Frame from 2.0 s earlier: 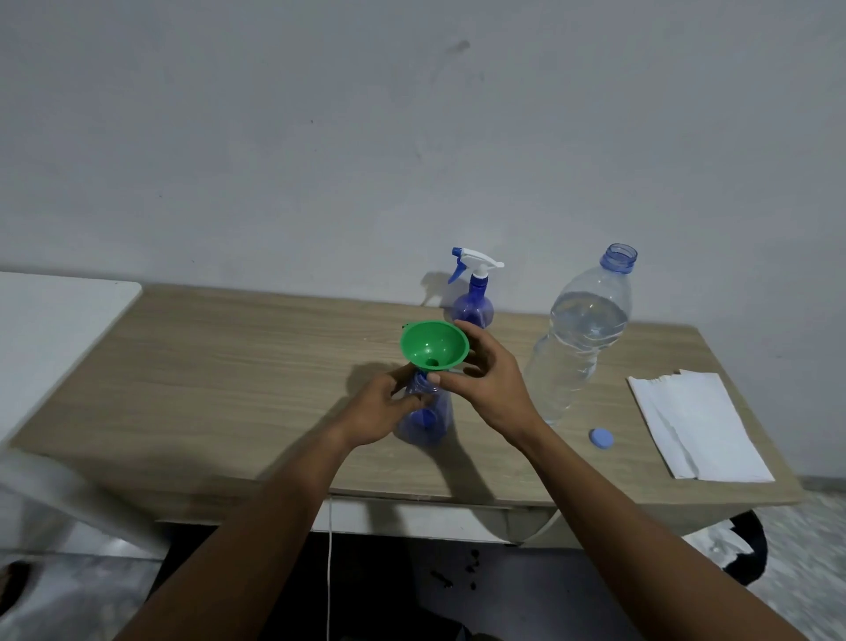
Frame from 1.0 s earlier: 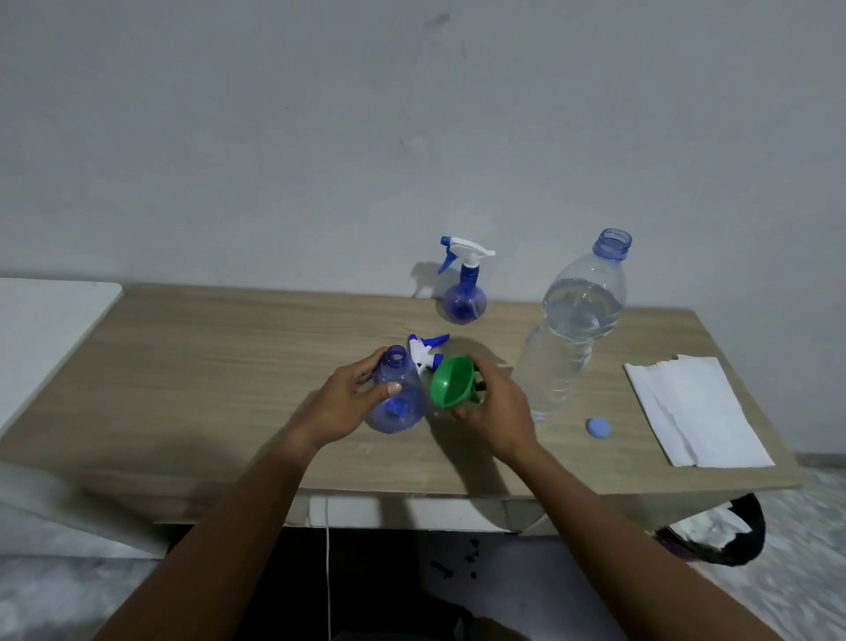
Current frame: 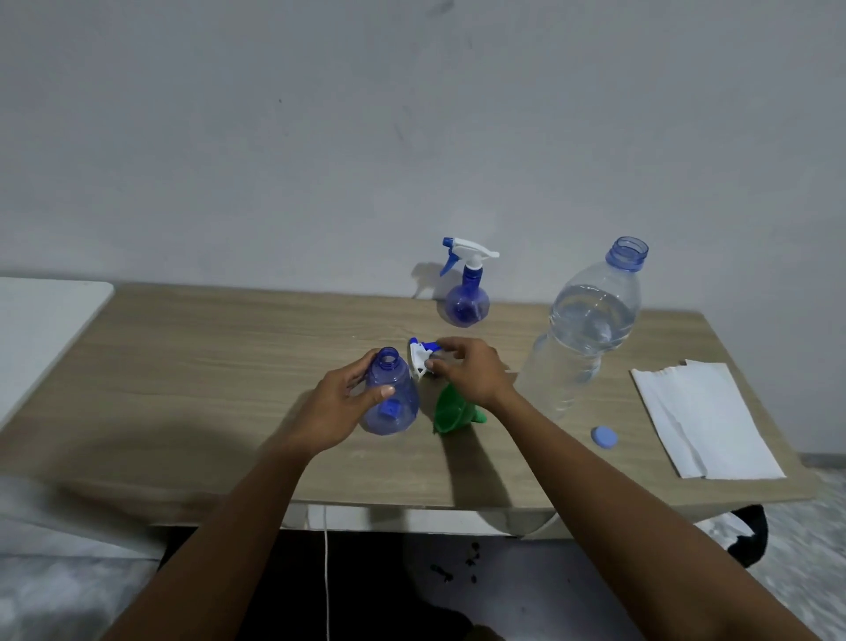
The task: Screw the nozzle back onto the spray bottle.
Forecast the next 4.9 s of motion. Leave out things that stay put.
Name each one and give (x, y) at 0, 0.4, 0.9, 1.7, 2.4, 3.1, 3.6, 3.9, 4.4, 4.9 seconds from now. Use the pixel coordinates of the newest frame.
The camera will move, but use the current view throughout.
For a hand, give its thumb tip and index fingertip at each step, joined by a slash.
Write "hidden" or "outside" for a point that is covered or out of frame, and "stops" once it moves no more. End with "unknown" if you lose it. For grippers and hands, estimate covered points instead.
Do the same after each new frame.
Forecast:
white spray nozzle with dark blue trigger: (420, 355) (422, 352) (399, 273) (396, 213) (392, 310) (384, 325) (392, 326) stops
right hand: (428, 362)/(438, 342) (425, 379)/(430, 360) (407, 303)/(410, 286) (400, 259)/(395, 239) (395, 343)/(393, 328) (390, 359)/(382, 341) (379, 363)/(384, 336) (394, 360)/(391, 344) (384, 360)/(388, 329) (379, 367)/(386, 341)

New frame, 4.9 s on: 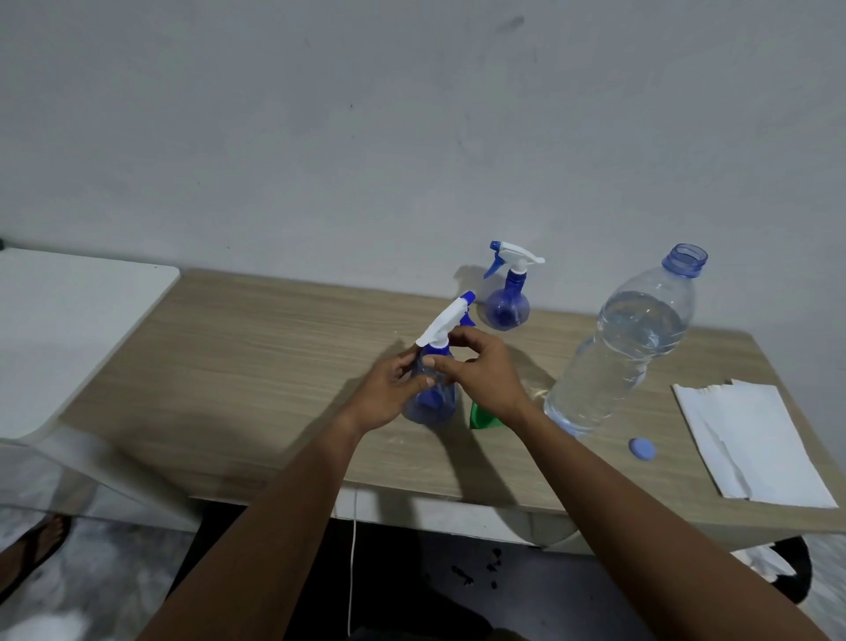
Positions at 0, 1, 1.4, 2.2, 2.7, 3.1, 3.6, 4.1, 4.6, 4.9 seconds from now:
tall blue spray bottle: (431, 394) (427, 395) (428, 396) (426, 396) (427, 397) (427, 396) (426, 395) (426, 396) (416, 435) (403, 476)
white spray nozzle with dark blue trigger: (447, 321) (445, 324) (443, 323) (442, 324) (445, 324) (445, 324) (444, 324) (444, 323) (434, 344) (426, 368)
left hand: (431, 379)/(433, 348) (422, 379)/(430, 351) (423, 379)/(429, 351) (422, 380)/(430, 353) (423, 378)/(431, 352) (421, 381)/(430, 353) (422, 381)/(429, 355) (422, 377)/(430, 348) (413, 405)/(421, 386) (410, 434)/(416, 415)
right hand: (427, 359)/(434, 335) (429, 355)/(436, 342) (438, 356)/(432, 332) (440, 356)/(432, 333) (426, 359)/(440, 343) (428, 356)/(432, 345) (436, 355)/(430, 340) (435, 355)/(432, 341) (419, 379)/(440, 341) (415, 391)/(412, 391)

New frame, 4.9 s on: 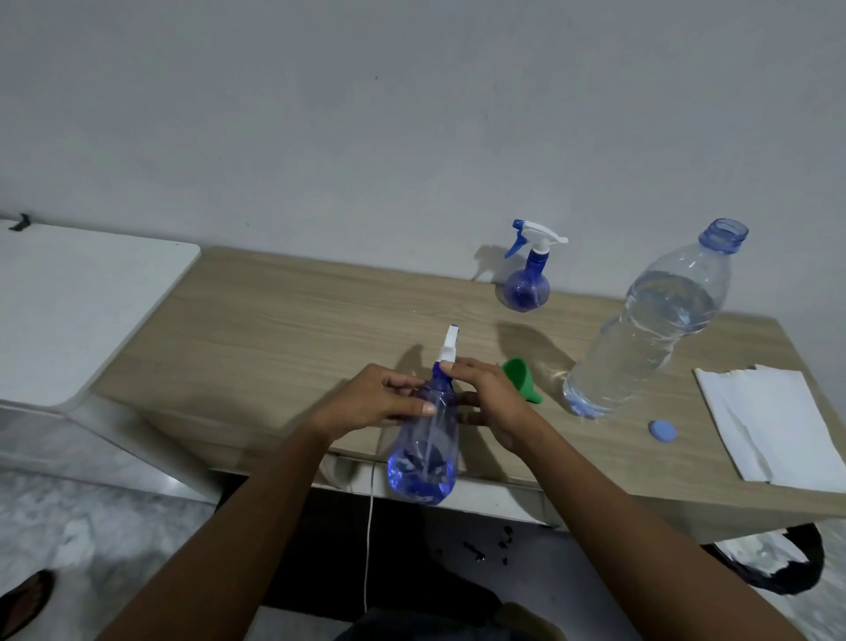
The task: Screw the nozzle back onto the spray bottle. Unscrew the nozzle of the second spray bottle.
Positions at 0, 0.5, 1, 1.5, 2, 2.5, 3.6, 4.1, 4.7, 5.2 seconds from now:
tall blue spray bottle: (426, 449) (434, 458) (430, 455) (430, 454) (430, 454) (429, 456) (427, 446) (444, 322) (467, 260) (468, 260)
white spray nozzle with dark blue trigger: (449, 345) (438, 356) (436, 354) (436, 353) (438, 352) (437, 354) (433, 345) (461, 239) (468, 208) (472, 204)
round blue spray bottle: (526, 288) (526, 288) (526, 288) (526, 288) (526, 288) (526, 288) (526, 288) (526, 288) (518, 282) (510, 293)
left hand: (433, 409)/(438, 391) (435, 413)/(436, 404) (433, 412)/(432, 404) (433, 407)/(433, 402) (433, 408)/(434, 401) (432, 408)/(434, 404) (429, 401)/(430, 396) (449, 324)/(442, 293) (477, 275)/(469, 258) (474, 272)/(449, 248)
right hand: (438, 367)/(434, 368) (430, 370)/(427, 386) (429, 370)/(425, 383) (430, 368)/(427, 385) (430, 367)/(427, 382) (430, 367)/(425, 382) (428, 360)/(431, 363) (458, 285)/(457, 277) (528, 264)/(538, 261) (521, 260)/(538, 259)

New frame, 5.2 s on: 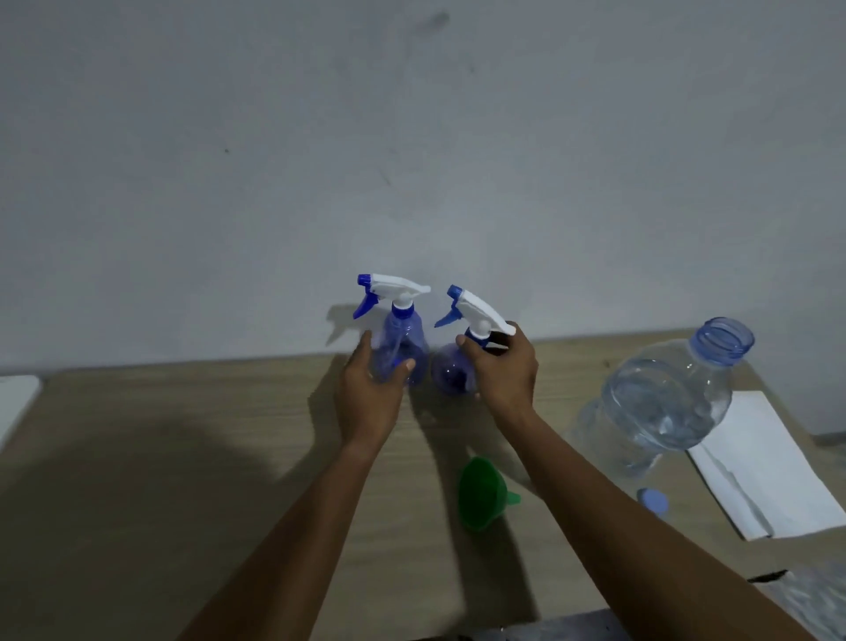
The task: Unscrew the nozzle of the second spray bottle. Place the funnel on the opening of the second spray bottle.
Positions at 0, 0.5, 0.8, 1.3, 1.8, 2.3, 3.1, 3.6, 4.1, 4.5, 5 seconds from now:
round blue spray bottle: (457, 370) (420, 524) (422, 546) (423, 545) (422, 551) (421, 540) (421, 540) (423, 537) stops
white spray nozzle with light blue trigger: (477, 312) (413, 466) (414, 508) (411, 504) (413, 518) (413, 511) (404, 503) (430, 451) (431, 420) (426, 438) (426, 439)
left hand: (411, 361)/(374, 332) (405, 520)/(417, 507) (405, 550)/(414, 531) (411, 546)/(417, 521) (407, 548)/(417, 520) (406, 548)/(413, 526) (408, 548)/(417, 525) (413, 551)/(422, 520) (412, 548)/(418, 510) stops
right hand: (464, 338)/(484, 331) (404, 504)/(430, 482) (405, 540)/(421, 515) (424, 533)/(411, 509) (419, 540)/(437, 531) (408, 550)/(430, 506) (408, 546)/(433, 515) (432, 498)/(428, 481) (452, 441)/(448, 415) (450, 461)/(442, 436) (470, 489)/(481, 446)

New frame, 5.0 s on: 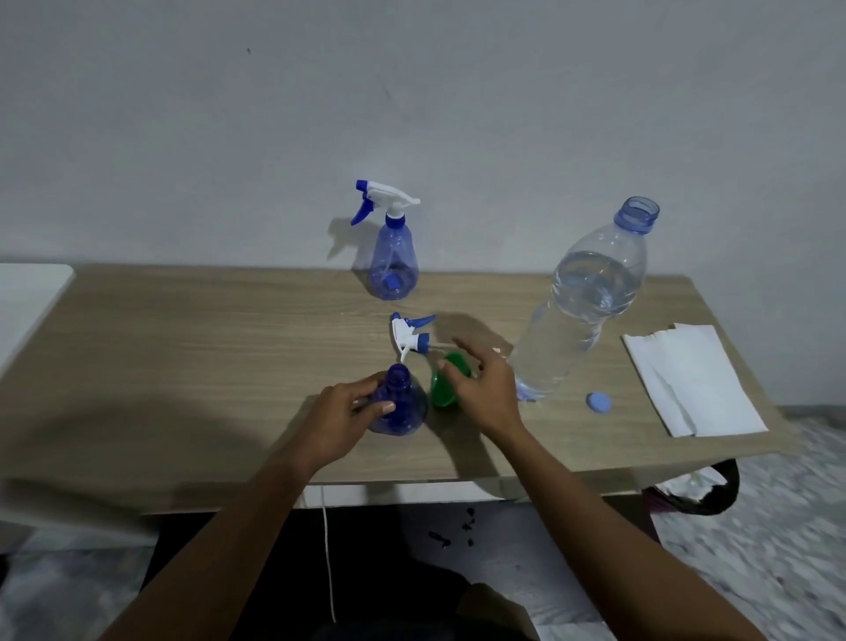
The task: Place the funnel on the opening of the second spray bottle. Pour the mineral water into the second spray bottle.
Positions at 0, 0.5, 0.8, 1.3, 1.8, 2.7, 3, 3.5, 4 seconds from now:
green funnel: (449, 381) (456, 399) (468, 396) (494, 349) (475, 351) (488, 356) stops
round blue spray bottle: (399, 406) (401, 406) (402, 405) (445, 412) (452, 414) (471, 402) stops
clear mineral water bottle: (582, 301) (582, 301) (582, 301) (582, 301) (582, 301) (582, 301) (584, 309) (581, 315) (621, 378)
left hand: (388, 406)/(396, 382) (394, 406)/(398, 375) (405, 405)/(408, 371) (440, 407)/(438, 408) (450, 406)/(450, 399) (468, 404)/(458, 380) (483, 402)/(468, 381) (480, 399)/(463, 387) (468, 404)/(460, 385)
right hand: (439, 365)/(453, 337) (442, 422)/(457, 369) (451, 412)/(476, 363) (483, 364)/(479, 333) (471, 380)/(470, 336) (583, 350)/(617, 340) (552, 325)/(628, 256) (557, 320)/(623, 264) (594, 378)/(623, 295)

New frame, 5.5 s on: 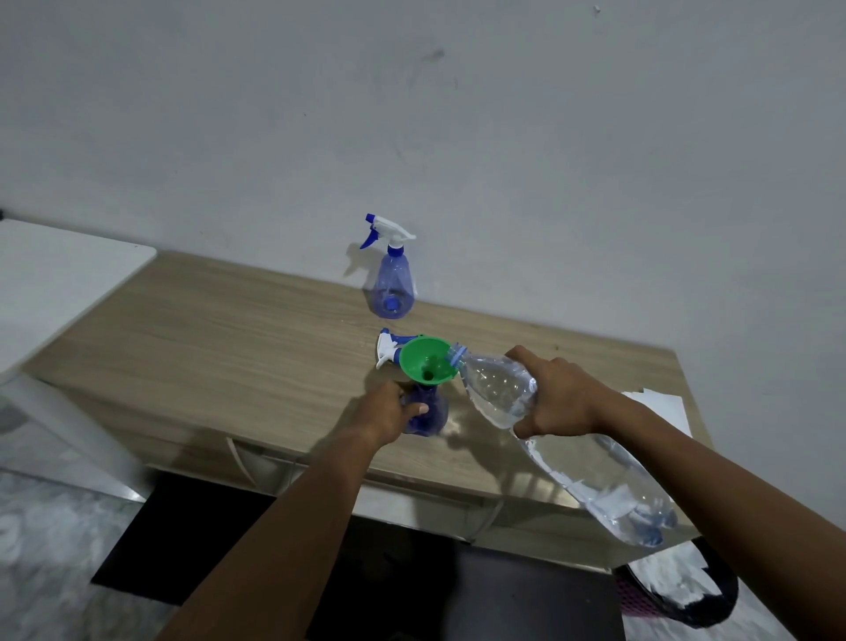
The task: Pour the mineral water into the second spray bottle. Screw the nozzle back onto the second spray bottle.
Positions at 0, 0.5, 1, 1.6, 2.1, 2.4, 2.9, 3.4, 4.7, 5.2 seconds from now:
clear mineral water bottle: (562, 443) (569, 443) (571, 442) (571, 444) (571, 445) (570, 445) (571, 445) (573, 444) (523, 325) (521, 324)
right hand: (512, 429)/(502, 366) (514, 430)/(501, 369) (516, 430)/(502, 370) (517, 433)/(503, 374) (517, 433)/(502, 373) (517, 433)/(501, 375) (516, 434)/(499, 375) (518, 433)/(501, 375) (497, 321)/(551, 277) (491, 325)/(553, 283)

